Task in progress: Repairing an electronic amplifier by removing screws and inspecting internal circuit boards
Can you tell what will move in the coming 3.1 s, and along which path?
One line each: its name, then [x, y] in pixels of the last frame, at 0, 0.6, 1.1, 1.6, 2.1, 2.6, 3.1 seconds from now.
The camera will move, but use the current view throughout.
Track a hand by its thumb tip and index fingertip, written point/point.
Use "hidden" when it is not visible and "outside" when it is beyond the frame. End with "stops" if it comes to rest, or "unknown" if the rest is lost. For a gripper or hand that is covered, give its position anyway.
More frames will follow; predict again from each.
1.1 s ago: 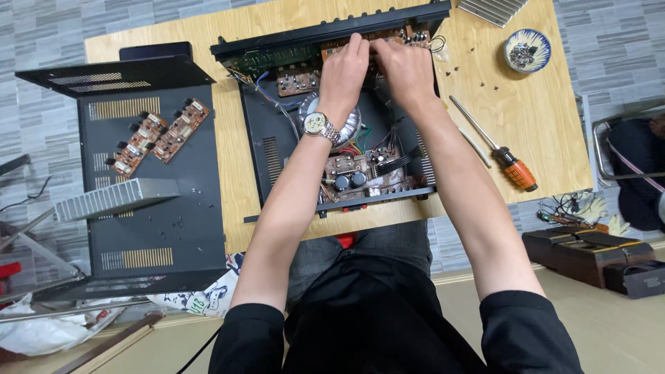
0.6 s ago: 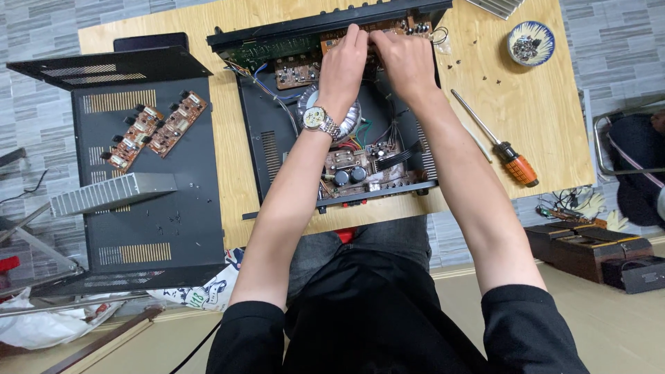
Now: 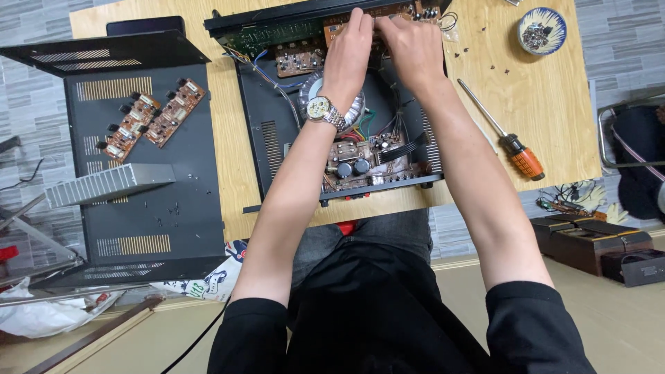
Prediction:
left hand: [357, 41]/[367, 34] [368, 32]/[368, 33] [373, 34]/[370, 34] [383, 29]/[384, 42] [387, 28]/[392, 24] [396, 30]/[399, 20] [395, 36]/[403, 32]
right hand: [385, 33]/[386, 33] [382, 33]/[380, 29] [385, 39]/[383, 26] [397, 35]/[399, 28] [401, 40]/[402, 16] [517, 101]/[523, 95] [480, 137]/[496, 131]

